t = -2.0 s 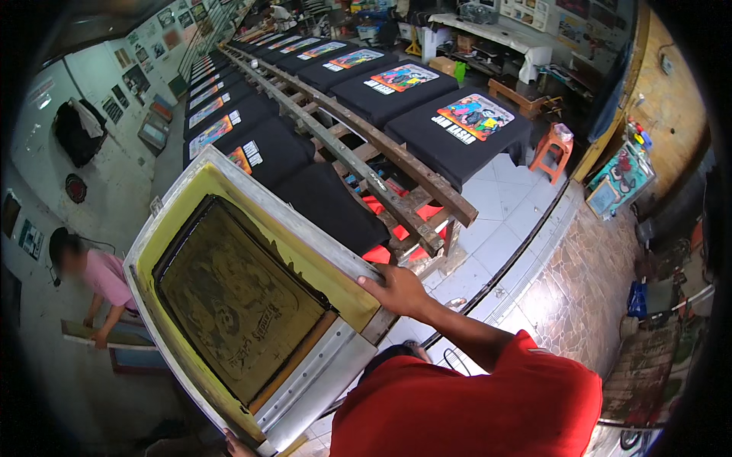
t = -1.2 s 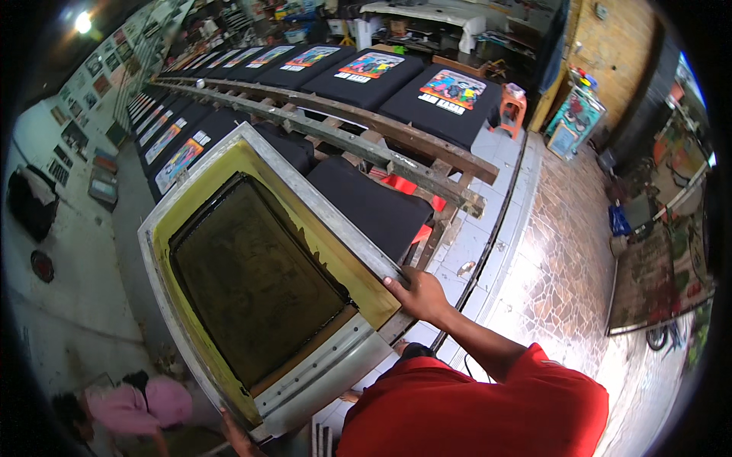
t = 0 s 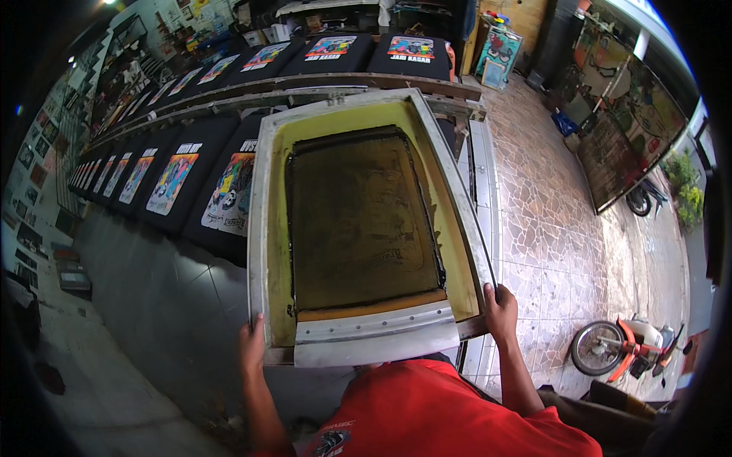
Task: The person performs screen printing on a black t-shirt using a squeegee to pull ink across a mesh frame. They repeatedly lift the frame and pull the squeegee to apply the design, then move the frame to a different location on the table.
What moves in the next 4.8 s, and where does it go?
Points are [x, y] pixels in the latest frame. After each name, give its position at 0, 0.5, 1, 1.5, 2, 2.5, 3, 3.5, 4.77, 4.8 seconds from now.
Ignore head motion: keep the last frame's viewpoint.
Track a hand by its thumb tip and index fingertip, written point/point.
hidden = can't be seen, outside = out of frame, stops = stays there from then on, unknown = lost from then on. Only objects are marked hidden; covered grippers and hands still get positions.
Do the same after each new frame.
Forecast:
aluminium screen printing frame with yellow mesh: [363, 224] [385, 227] [385, 213] [390, 216] [385, 218] stops
metal-handled squeegee: [375, 331] [367, 334] [360, 303] [368, 309] [361, 311] [360, 309] [381, 221] [394, 160] [360, 310] [360, 312]
left hand: [257, 314]/[261, 320] [268, 287]/[272, 297] [273, 254]/[275, 266] [283, 259]/[280, 273] [269, 271]/[269, 276] [283, 283]/[271, 262] [325, 213]/[332, 207] [357, 160]/[360, 150] [306, 302]/[317, 288] [305, 305]/[317, 291]
right hand: [486, 285]/[492, 300] [481, 323]/[489, 330] [472, 298]/[472, 319] [477, 300]/[473, 318] [447, 323]/[470, 308] [409, 337]/[414, 314] [437, 236]/[441, 231] [428, 168]/[433, 163] [416, 324]/[415, 310] [415, 327]/[413, 311]

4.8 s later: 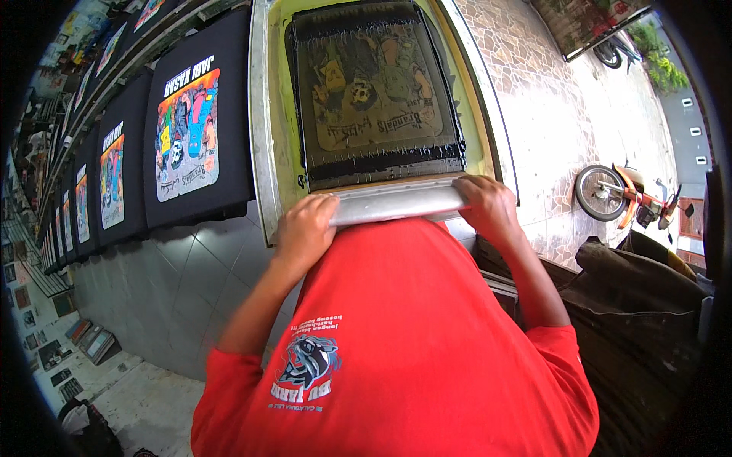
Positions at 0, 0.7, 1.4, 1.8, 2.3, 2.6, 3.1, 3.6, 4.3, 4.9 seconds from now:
aluminium screen printing frame with yellow mesh: [375, 89] [375, 89] [375, 89] [375, 89] [375, 89] [375, 89] [371, 85] [262, 108] [193, 143] [195, 137]
metal-handled squeegee: [398, 201] [389, 167] [364, 35] [362, 7] [397, 180] [397, 196] [394, 194] [278, 234] [207, 240] [213, 230]
left hand: [327, 221]/[334, 197] [326, 184]/[333, 170] [314, 53]/[320, 35] [315, 21]/[315, 11] [329, 199]/[337, 175] [361, 234]/[345, 199] [257, 187]/[266, 200] [162, 233]/[177, 232] [136, 233]/[149, 236] [144, 225]/[156, 229]
right hand: [465, 196]/[458, 178] [458, 166]/[451, 149] [418, 36]/[417, 23] [417, 7]/[419, 4] [467, 177]/[460, 160] [445, 211]/[455, 181] [509, 150]/[504, 163] [420, 176]/[418, 186] [297, 196]/[311, 204] [305, 180]/[317, 188]

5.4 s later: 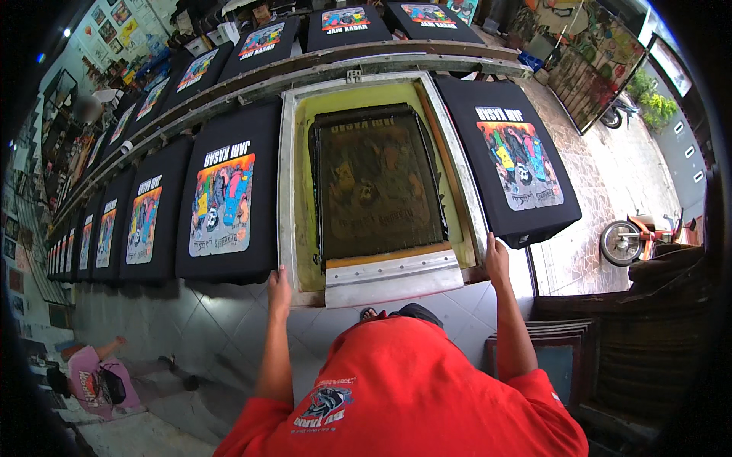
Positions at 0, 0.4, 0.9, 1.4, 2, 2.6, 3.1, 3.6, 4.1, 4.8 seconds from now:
metal-handled squeegee: [392, 278] [390, 280] [390, 273] [379, 192] [367, 132] [386, 236] [390, 287] [387, 285] [380, 211] [368, 114]
left hand: [280, 266]/[285, 274] [270, 280]/[280, 281] [287, 280]/[272, 273] [321, 206]/[330, 187] [325, 144]/[326, 134] [333, 252]/[335, 238] [331, 300]/[340, 281] [329, 295]/[339, 279] [327, 227]/[337, 208] [327, 125]/[329, 117]
right hand: [491, 234]/[487, 242] [442, 302]/[444, 277] [449, 280]/[449, 257] [434, 194]/[436, 184] [413, 134]/[415, 122] [440, 239]/[440, 224] [445, 285]/[441, 269] [443, 282]/[440, 267] [434, 220]/[426, 194] [410, 114]/[411, 108]

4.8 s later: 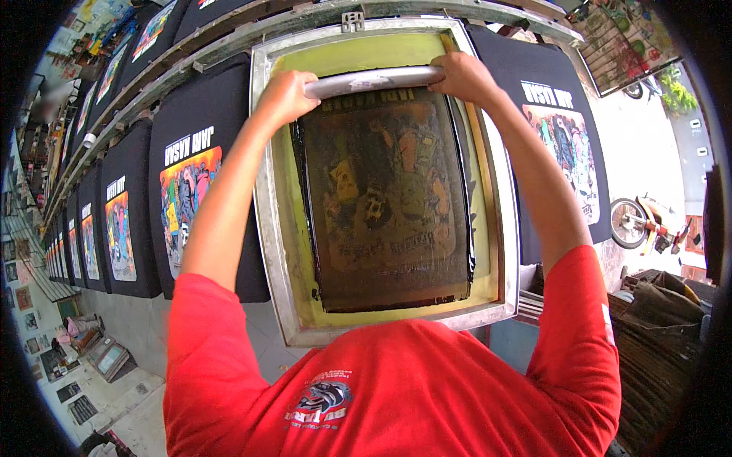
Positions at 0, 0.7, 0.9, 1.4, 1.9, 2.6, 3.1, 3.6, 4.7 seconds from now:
aluminium screen printing frame with yellow mesh: [383, 183] [383, 183] [383, 183] [384, 184] [289, 211] [204, 219] [218, 208] [233, 195] [211, 219]
metal-handled squeegee: [374, 82] [406, 314] [406, 315] [401, 304] [317, 335] [223, 314] [234, 310] [213, 325] [178, 213]
left hand: [314, 100]/[316, 88] [345, 329]/[354, 312] [360, 336]/[357, 317] [272, 295]/[279, 295] [207, 317]/[219, 317] [153, 298]/[167, 302] [165, 294]/[176, 301] [162, 298]/[171, 294] [148, 227]/[147, 222]
right hand: [435, 84]/[437, 73] [466, 312]/[467, 297] [448, 327]/[461, 301] [517, 253]/[510, 259] [456, 302]/[452, 300] [308, 294]/[324, 294] [321, 285]/[332, 288] [254, 351]/[248, 331] [225, 206]/[224, 194]

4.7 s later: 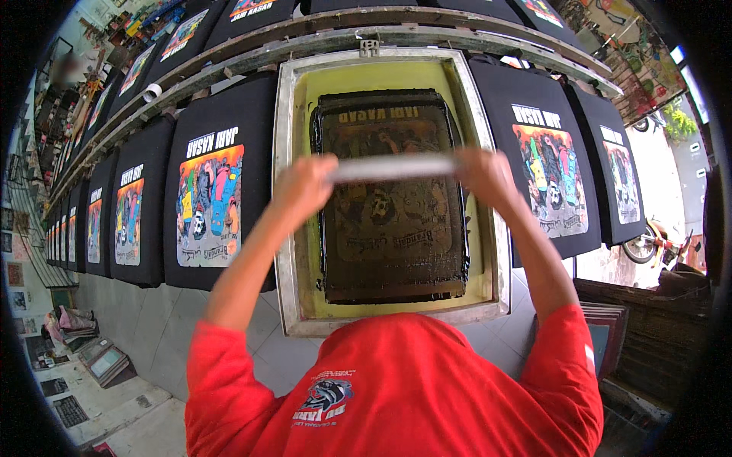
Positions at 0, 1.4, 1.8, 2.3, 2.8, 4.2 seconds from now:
metal-handled squeegee: [395, 168] [403, 308] [401, 304] [400, 308] [396, 241] [401, 300]
left hand: [325, 180]/[330, 172] [332, 319]/[343, 301] [337, 316]/[346, 302] [335, 320]/[346, 301] [336, 248]/[344, 236] [340, 311]/[350, 293]
right hand: [459, 171]/[459, 160] [463, 306]/[460, 293] [463, 305]/[460, 288] [462, 309]/[460, 293] [456, 248]/[452, 223] [457, 302]/[461, 281]

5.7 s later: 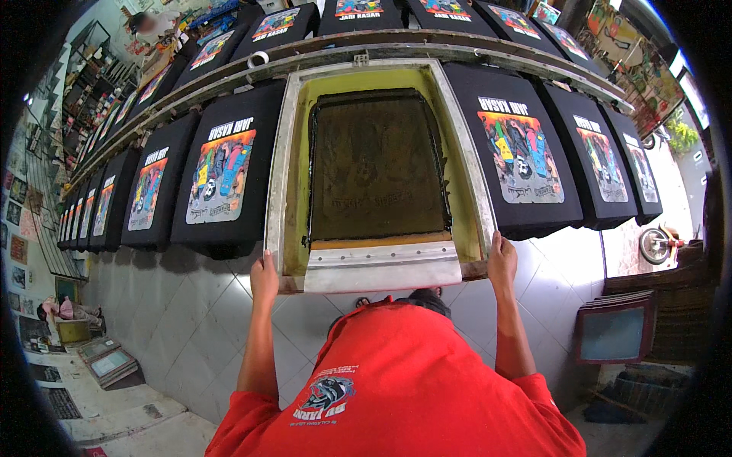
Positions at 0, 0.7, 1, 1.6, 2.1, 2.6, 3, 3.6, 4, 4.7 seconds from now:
metal-handled squeegee: [383, 265] [375, 257] [372, 258] [373, 257] [366, 140] [364, 106] [363, 198] [371, 252] [371, 250] [367, 185]
left hand: [266, 249]/[272, 262] [268, 238]/[272, 252] [269, 240]/[268, 247] [323, 280]/[326, 256] [308, 154]/[318, 138] [322, 118]/[323, 112] [309, 209]/[310, 198] [307, 259]/[315, 242] [311, 262]/[319, 245] [314, 190]/[324, 178]
right hand: [498, 232]/[495, 240] [488, 227]/[489, 236] [479, 228]/[482, 231] [429, 277]/[428, 253] [426, 152]/[417, 135] [408, 110]/[406, 100] [421, 205]/[422, 191] [432, 257]/[426, 238] [431, 258]/[425, 239] [423, 198]/[416, 171]

